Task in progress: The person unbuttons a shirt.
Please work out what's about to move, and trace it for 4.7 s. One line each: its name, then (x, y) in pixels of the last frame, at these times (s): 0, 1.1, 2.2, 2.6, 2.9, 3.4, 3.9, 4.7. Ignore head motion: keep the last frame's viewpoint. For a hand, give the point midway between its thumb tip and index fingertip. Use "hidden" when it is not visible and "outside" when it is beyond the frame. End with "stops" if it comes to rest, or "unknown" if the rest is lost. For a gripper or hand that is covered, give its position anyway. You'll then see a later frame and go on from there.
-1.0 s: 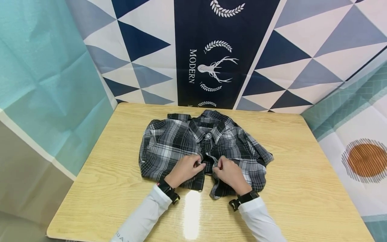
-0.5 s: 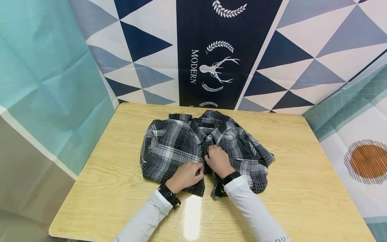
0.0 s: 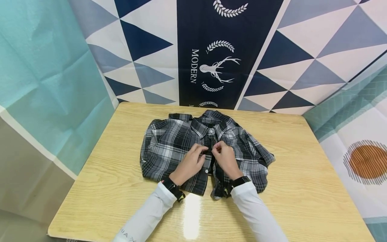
left hand: (213, 152) (218, 147) (217, 147) (216, 148) (215, 150) (214, 154) (211, 157) (219, 134)
right hand: (220, 148) (220, 146) (220, 146) (224, 150) (224, 152) (216, 147) (219, 148) (223, 137)

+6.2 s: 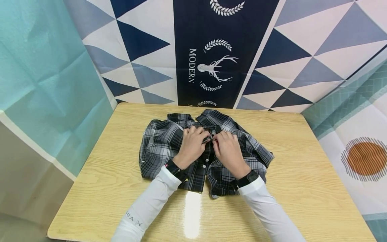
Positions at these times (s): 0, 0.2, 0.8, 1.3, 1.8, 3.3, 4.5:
left hand: (215, 139) (214, 139) (214, 145) (203, 141) (199, 145) (192, 144) (152, 129)
right hand: (220, 140) (220, 141) (223, 143) (227, 135) (224, 135) (245, 147) (269, 144)

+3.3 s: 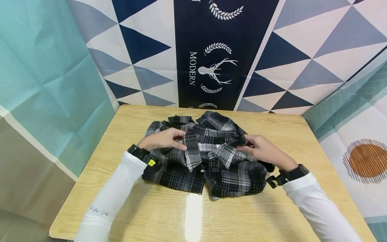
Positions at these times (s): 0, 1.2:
left hand: (192, 145) (153, 131)
right hand: (245, 147) (269, 146)

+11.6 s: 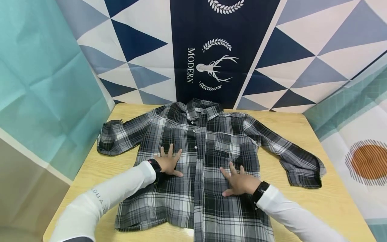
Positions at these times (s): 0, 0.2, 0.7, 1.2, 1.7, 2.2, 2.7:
left hand: (189, 160) (189, 149) (188, 172) (180, 174) (176, 186) unknown
right hand: (228, 178) (229, 165) (235, 162) (240, 161) (235, 164) (220, 179) (224, 175)

